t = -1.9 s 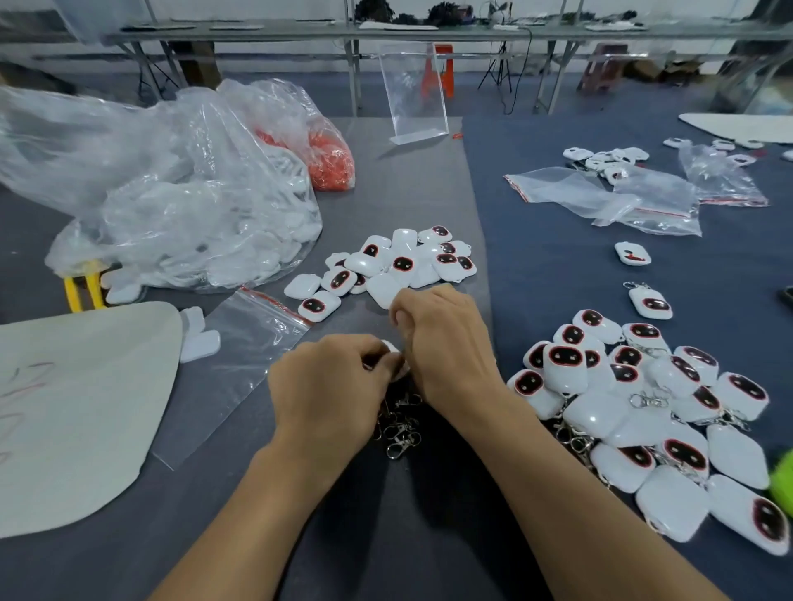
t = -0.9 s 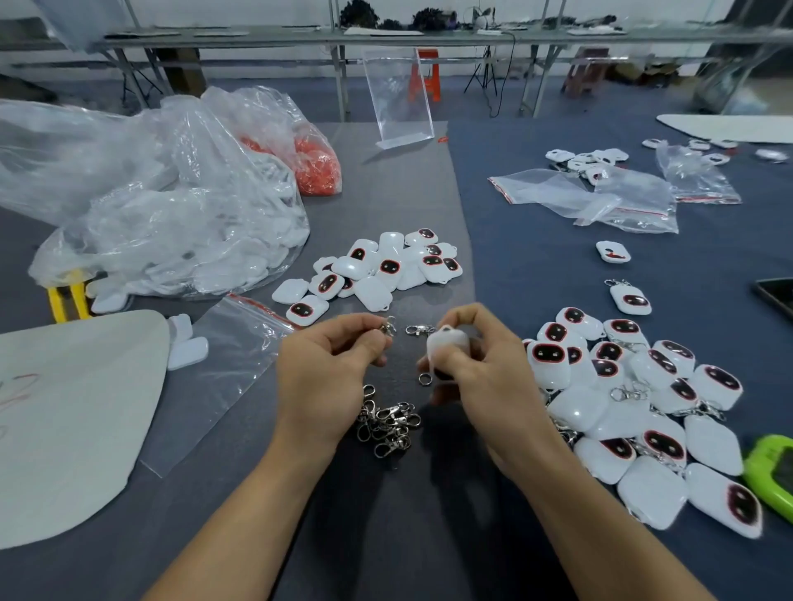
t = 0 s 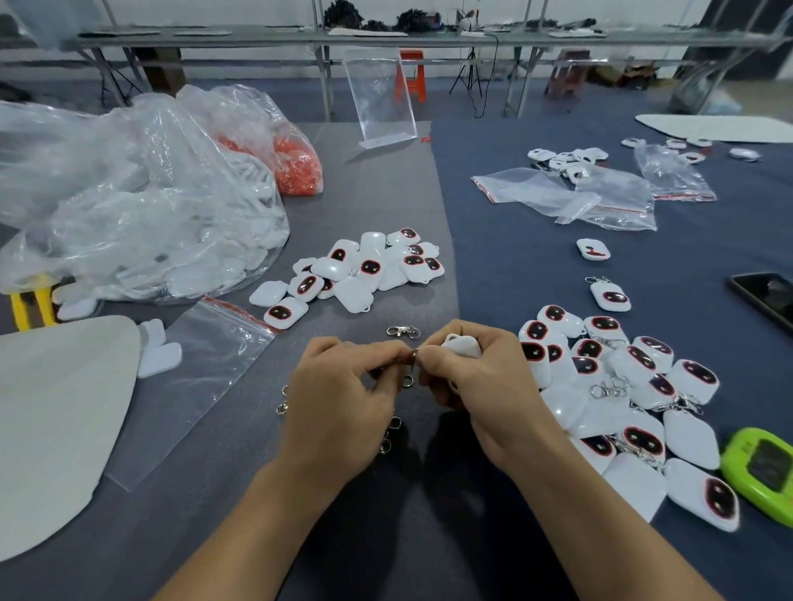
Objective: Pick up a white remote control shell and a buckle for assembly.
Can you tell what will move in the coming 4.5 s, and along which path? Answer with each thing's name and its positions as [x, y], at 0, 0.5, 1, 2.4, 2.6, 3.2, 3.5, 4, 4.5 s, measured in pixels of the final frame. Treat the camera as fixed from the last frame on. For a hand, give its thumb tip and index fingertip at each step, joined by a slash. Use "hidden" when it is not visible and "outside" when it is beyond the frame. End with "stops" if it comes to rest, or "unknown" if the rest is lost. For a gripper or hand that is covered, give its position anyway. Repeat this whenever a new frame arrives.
white remote shell with red-black face: [461, 353] [460, 351] [451, 357] [459, 357] [459, 359] [453, 362] [477, 377] [463, 397] [461, 405]
metal keyring clasp: [410, 368] [411, 357] [407, 373] [420, 382] [420, 383] [417, 386] [407, 386] [417, 414] [420, 417]
left hand: [403, 360]/[417, 350] [419, 360]/[420, 335] [403, 360]/[411, 353] [419, 384]/[421, 373] [419, 381]/[418, 373] [409, 386]/[415, 381] [399, 392]/[397, 394] [443, 430]/[449, 405] [444, 425]/[442, 417]
right hand: [415, 359]/[424, 363] [413, 349]/[419, 360] [406, 359]/[410, 368] [422, 366]/[416, 372] [421, 364]/[415, 372] [421, 370]/[414, 378] [457, 387]/[465, 353] [465, 389]/[461, 381] [465, 394]/[451, 392]

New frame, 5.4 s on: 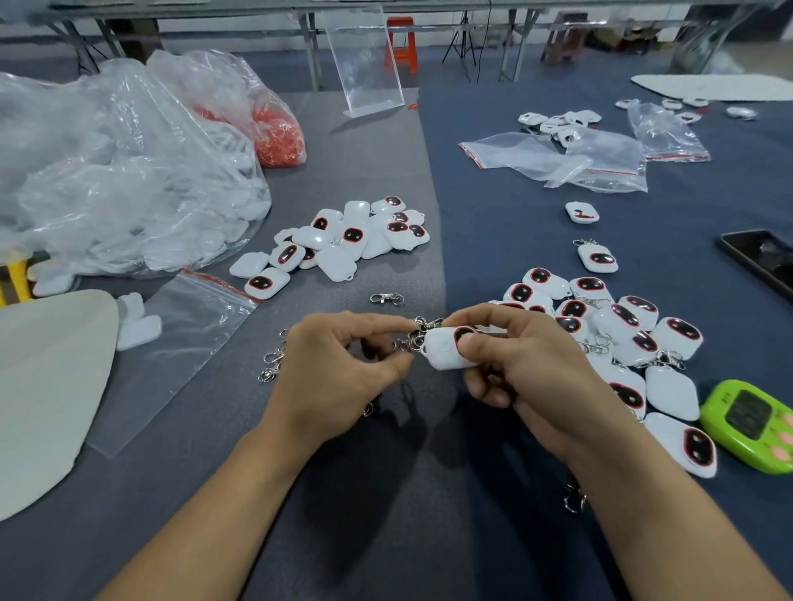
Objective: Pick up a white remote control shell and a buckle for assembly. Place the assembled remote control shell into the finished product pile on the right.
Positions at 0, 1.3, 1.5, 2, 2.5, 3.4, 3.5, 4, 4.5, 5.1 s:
white remote shell with red-black face: [451, 347] [439, 336] [444, 337] [448, 337] [458, 330] [453, 334] [452, 335] [545, 292] hidden hidden
metal keyring clasp: [410, 346] [411, 355] [412, 341] [421, 363] [430, 342] [432, 369] [425, 373] hidden hidden hidden
left hand: [414, 352]/[419, 322] [422, 339]/[433, 339] [415, 347]/[424, 353] [430, 340]/[441, 352] [430, 343]/[435, 359] [437, 340]/[439, 371] [433, 343]/[433, 372] [406, 343]/[405, 348] [396, 334]/[406, 324] [314, 320]/[321, 320]
right hand: [458, 342]/[443, 337] [445, 340]/[426, 324] [447, 334]/[437, 320] [454, 335]/[433, 322] [468, 320]/[452, 309] [463, 329]/[439, 315] [461, 328]/[439, 312] [533, 289]/[526, 283] [488, 302]/[472, 266] [395, 271]/[387, 254]

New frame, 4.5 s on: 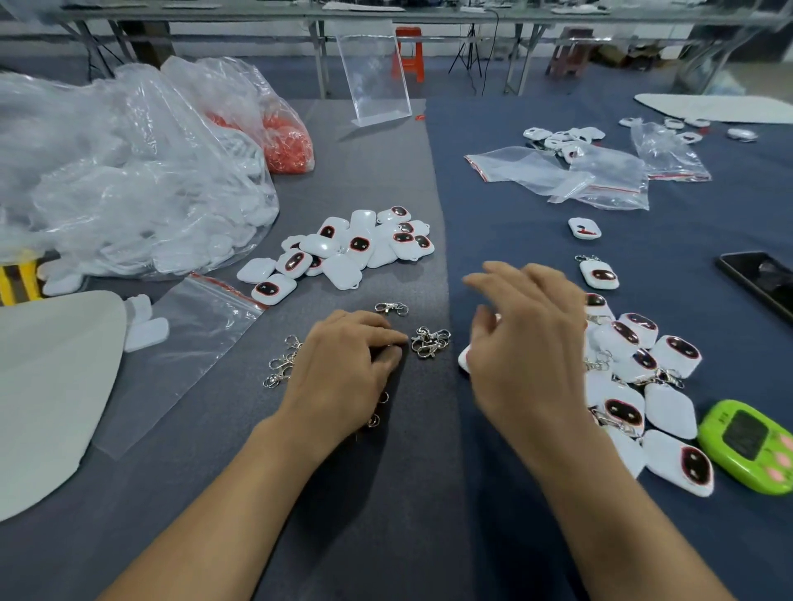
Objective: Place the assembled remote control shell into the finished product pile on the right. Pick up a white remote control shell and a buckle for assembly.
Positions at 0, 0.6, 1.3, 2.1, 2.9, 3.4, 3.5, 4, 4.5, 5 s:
white remote shell with red-black face: [405, 245] [391, 250] [397, 340] [410, 353] [427, 341] [424, 335] [428, 334] [433, 332] [428, 335] [439, 328]
metal keyring clasp: hidden hidden [329, 349] [380, 337] [389, 339] [384, 332] [385, 329] [393, 339] [390, 348] [356, 351]
left hand: [399, 344]/[409, 335] [319, 328]/[325, 328] [322, 333]/[334, 328] [377, 335]/[380, 316] [386, 336]/[395, 322] [378, 332]/[384, 329] [381, 334]/[386, 331] [391, 348]/[396, 340] [383, 360]/[388, 362] [374, 351]/[369, 353]
right hand: [491, 316]/[477, 280] [400, 281]/[392, 264] [402, 341]/[408, 314] [373, 351]/[383, 353] [393, 336]/[385, 341] [384, 335]/[385, 337] [388, 331]/[390, 331] [397, 330]/[394, 335] [393, 339]/[389, 339] [415, 324]/[405, 311]

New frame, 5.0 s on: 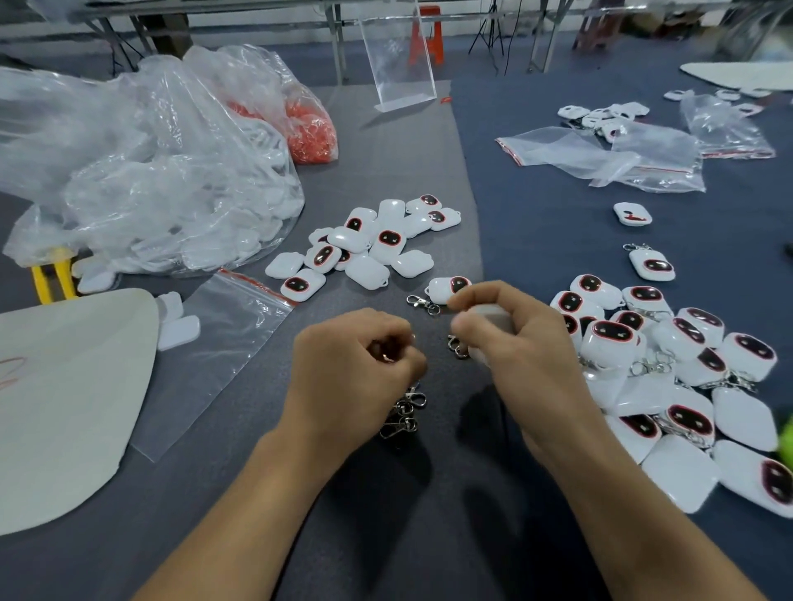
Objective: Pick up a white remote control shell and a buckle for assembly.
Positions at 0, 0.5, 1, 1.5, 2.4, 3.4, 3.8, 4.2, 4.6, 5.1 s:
white remote shell with red-black face: [488, 330] [465, 340] [462, 354] [462, 359] [466, 367] [472, 342] [467, 353] [455, 348] [452, 354] [472, 372]
metal keyring clasp: [394, 352] [425, 373] [423, 372] [428, 379] [430, 381] [440, 345] [432, 370] [418, 358] [424, 370] [434, 338]
left hand: [414, 353]/[408, 355] [440, 382]/[447, 376] [438, 383]/[448, 373] [445, 380]/[445, 375] [443, 383]/[439, 379] [453, 350]/[443, 328] [431, 368]/[436, 367] [409, 354]/[405, 369] [420, 364]/[426, 359] [447, 346]/[432, 332]
right hand: [458, 324]/[447, 310] [456, 337]/[469, 314] [456, 342]/[457, 337] [461, 344]/[464, 344] [467, 357]/[473, 356] [466, 334]/[472, 334] [465, 344]/[468, 337] [451, 336]/[456, 333] [445, 343]/[451, 339] [442, 336]/[445, 336]

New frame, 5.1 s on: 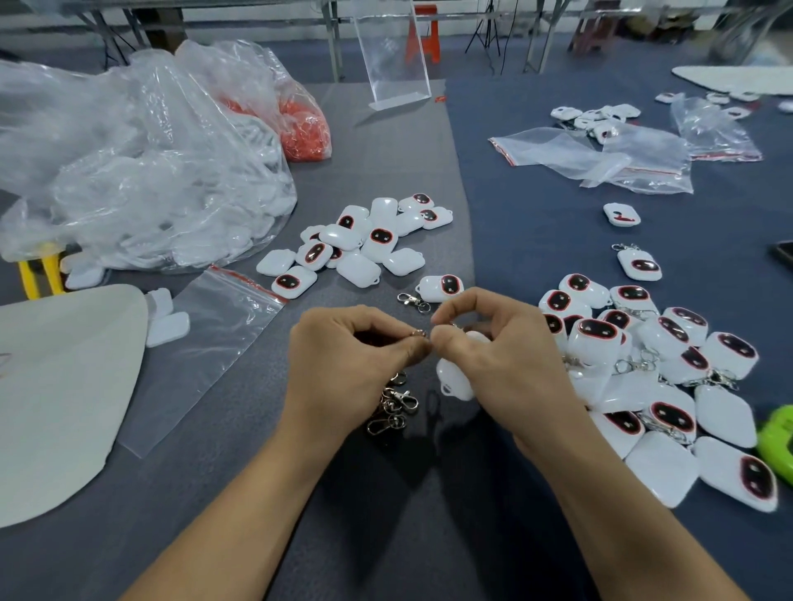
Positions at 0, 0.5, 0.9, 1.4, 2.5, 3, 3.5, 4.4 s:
white remote shell with red-black face: [460, 368] [472, 365] [479, 351] [472, 360] [471, 360] [449, 346] [461, 333] [456, 355]
metal keyring clasp: [423, 335] [432, 354] [438, 365] [427, 354] [422, 347] [415, 372] [383, 333] [425, 368]
left hand: [436, 343]/[420, 329] [436, 347]/[436, 333] [431, 361]/[440, 353] [414, 365]/[414, 372] [413, 356]/[420, 361] [430, 381]/[436, 374] [384, 335]/[377, 349] [436, 385]/[445, 371]
right hand: [431, 333]/[433, 332] [437, 341]/[433, 346] [439, 344]/[435, 352] [429, 345]/[426, 351] [438, 327]/[438, 339] [454, 346]/[449, 326] [465, 326]/[462, 322] [462, 344]/[447, 343]

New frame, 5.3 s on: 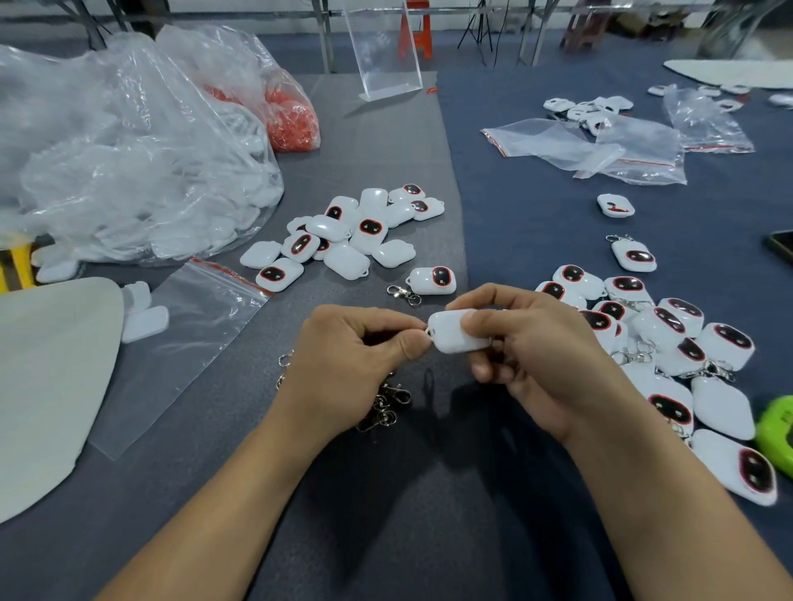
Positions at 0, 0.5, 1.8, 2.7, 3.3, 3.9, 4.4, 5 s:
left hand: [429, 336]/[432, 331] [420, 336]/[420, 334] [406, 342]/[411, 347] [432, 325]/[445, 325] [445, 333]/[456, 328] [439, 326]/[448, 321] [443, 336]/[453, 340] [438, 343]/[435, 347]
right hand: [459, 323]/[449, 319] [450, 321]/[442, 314] [453, 316]/[440, 311] [458, 308]/[446, 295] [462, 306]/[447, 297] [463, 309]/[448, 299] [470, 305]/[453, 301] [474, 294]/[452, 293]

